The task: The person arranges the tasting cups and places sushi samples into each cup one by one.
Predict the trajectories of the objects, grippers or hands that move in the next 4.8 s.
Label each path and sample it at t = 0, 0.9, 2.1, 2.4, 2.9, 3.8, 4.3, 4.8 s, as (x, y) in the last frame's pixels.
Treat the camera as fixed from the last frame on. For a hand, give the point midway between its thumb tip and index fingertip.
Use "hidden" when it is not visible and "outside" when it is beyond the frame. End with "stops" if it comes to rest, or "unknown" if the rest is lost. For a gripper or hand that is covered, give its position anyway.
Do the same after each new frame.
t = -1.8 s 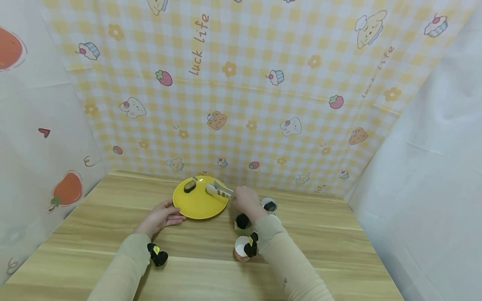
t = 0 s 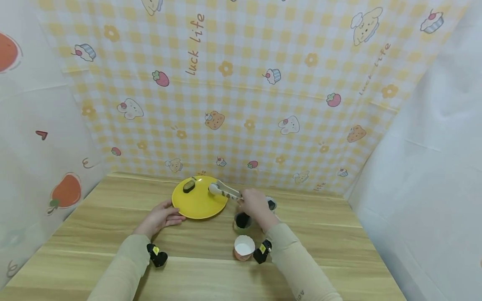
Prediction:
white tongs with brown spots: (226, 191) (227, 190) (233, 192) (236, 193) (245, 195) (256, 200) (266, 203) (273, 206)
yellow-topped nigiri sushi: (212, 189) (212, 186) (214, 185) (218, 186) (225, 188) (237, 192) (245, 194) (252, 197)
right hand: (237, 202) (238, 201) (245, 203) (249, 204) (258, 208) (273, 214) (283, 217) (290, 220)

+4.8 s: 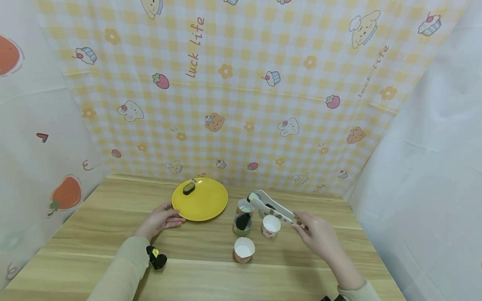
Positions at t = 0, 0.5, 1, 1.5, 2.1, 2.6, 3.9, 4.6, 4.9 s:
white tongs with brown spots: (273, 207) (280, 211) (285, 216) (289, 220) (291, 225) (291, 229) stops
yellow-topped nigiri sushi: (252, 198) (258, 201) (264, 206) (269, 210) (271, 216) (271, 220) (269, 223) (269, 225) (270, 228)
right hand: (290, 221) (297, 224) (302, 230) (306, 234) (309, 239) (308, 241) stops

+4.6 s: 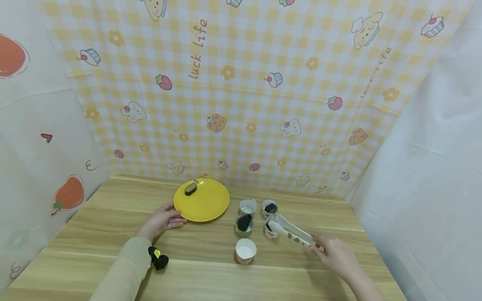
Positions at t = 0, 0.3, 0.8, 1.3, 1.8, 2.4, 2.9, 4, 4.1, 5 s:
white tongs with brown spots: (291, 232) (291, 232) (291, 232) (290, 231) (290, 227) (286, 221) (279, 216) (261, 207) (258, 206) (250, 201)
right hand: (308, 244) (308, 244) (307, 243) (307, 243) (305, 239) (302, 234) (294, 228) (274, 214) (273, 213) (263, 208)

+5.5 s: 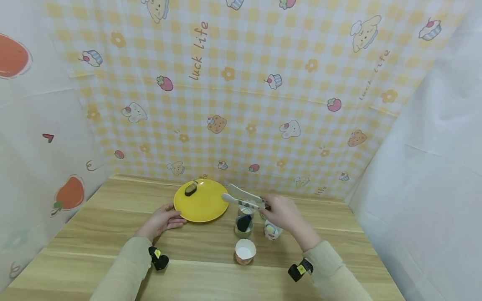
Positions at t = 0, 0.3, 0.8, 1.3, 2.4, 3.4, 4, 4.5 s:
white tongs with brown spots: (242, 197) (239, 196) (235, 196) (229, 196) (216, 196) (207, 194) (202, 195) (200, 195)
right hand: (256, 205) (252, 204) (247, 204) (240, 203) (226, 205) (216, 206) (210, 209) (208, 210)

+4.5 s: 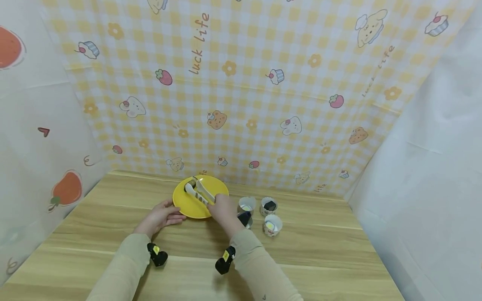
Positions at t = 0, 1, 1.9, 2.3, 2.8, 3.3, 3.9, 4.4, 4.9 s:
right hand: (207, 207) (203, 208) (193, 209) (195, 210) (197, 211) (200, 212) (204, 210) stops

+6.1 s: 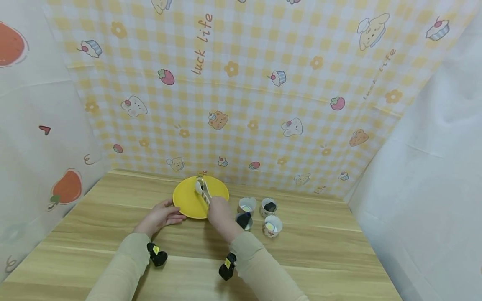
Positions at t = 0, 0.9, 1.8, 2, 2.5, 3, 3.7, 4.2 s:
white tongs with brown spots: (204, 192) (206, 192) (205, 195) (206, 196) (211, 200) (216, 202) (228, 207) (241, 211)
seaweed-wrapped gunkan sushi: (200, 183) (199, 180) (192, 181) (191, 181) (194, 184) (196, 186) (207, 190) (218, 194)
right hand: (207, 211) (213, 210) (216, 214) (218, 216) (223, 219) (230, 221) (245, 224) (257, 227)

